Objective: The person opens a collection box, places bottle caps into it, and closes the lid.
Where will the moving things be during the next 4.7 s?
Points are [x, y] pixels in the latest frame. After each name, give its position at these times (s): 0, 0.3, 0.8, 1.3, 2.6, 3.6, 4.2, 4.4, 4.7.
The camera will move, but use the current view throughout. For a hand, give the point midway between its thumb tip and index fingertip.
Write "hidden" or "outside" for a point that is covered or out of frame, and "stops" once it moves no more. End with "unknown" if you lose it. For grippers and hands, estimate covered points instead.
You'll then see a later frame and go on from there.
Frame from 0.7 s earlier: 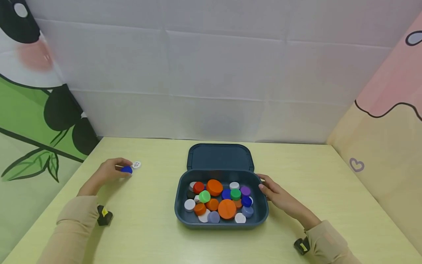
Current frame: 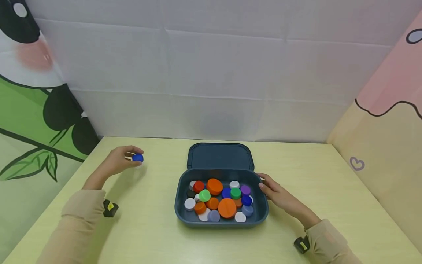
blue bottle cap: [138, 158] [158, 155] [189, 174] [204, 206] [203, 217] stops
left hand: [138, 158] [157, 156] [188, 177] [202, 210] [201, 211] [158, 156] [140, 154] [137, 156] [136, 160]

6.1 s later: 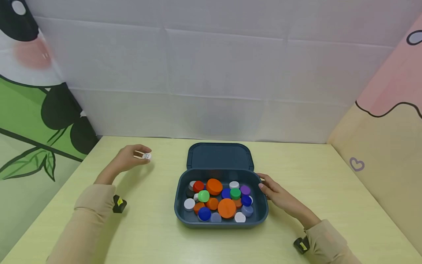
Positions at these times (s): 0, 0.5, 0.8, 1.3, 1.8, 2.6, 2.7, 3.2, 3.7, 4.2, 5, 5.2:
white printed bottle cap: [147, 156] [173, 163] [187, 177] [194, 198] [193, 202] [187, 218] stops
left hand: [145, 156] [171, 164] [185, 178] [192, 201] [191, 204] [194, 201] [194, 196] [187, 156] [181, 151] [180, 157] [180, 161] [181, 161]

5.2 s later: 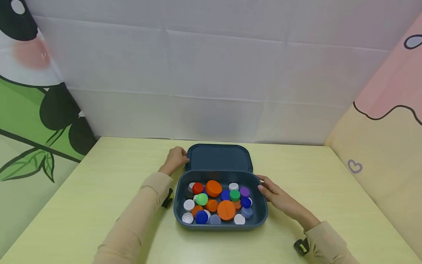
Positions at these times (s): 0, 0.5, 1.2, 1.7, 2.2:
dark blue box lid: [219, 158] [220, 153] [221, 149] [221, 145] hidden
left hand: [182, 157] [182, 152] [182, 146] [182, 140] unknown
right hand: [249, 180] [250, 174] stops

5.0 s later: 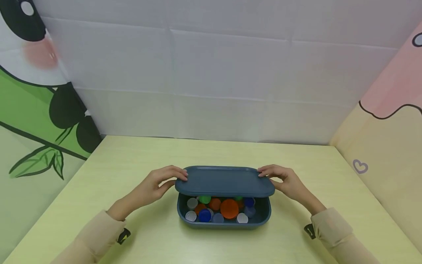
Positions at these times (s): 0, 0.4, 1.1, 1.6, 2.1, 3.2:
dark blue plastic box: [224, 202] [224, 202] [224, 202] [224, 202] [239, 206] hidden
left hand: [176, 181] [180, 188] [183, 187] [186, 177] [186, 178] unknown

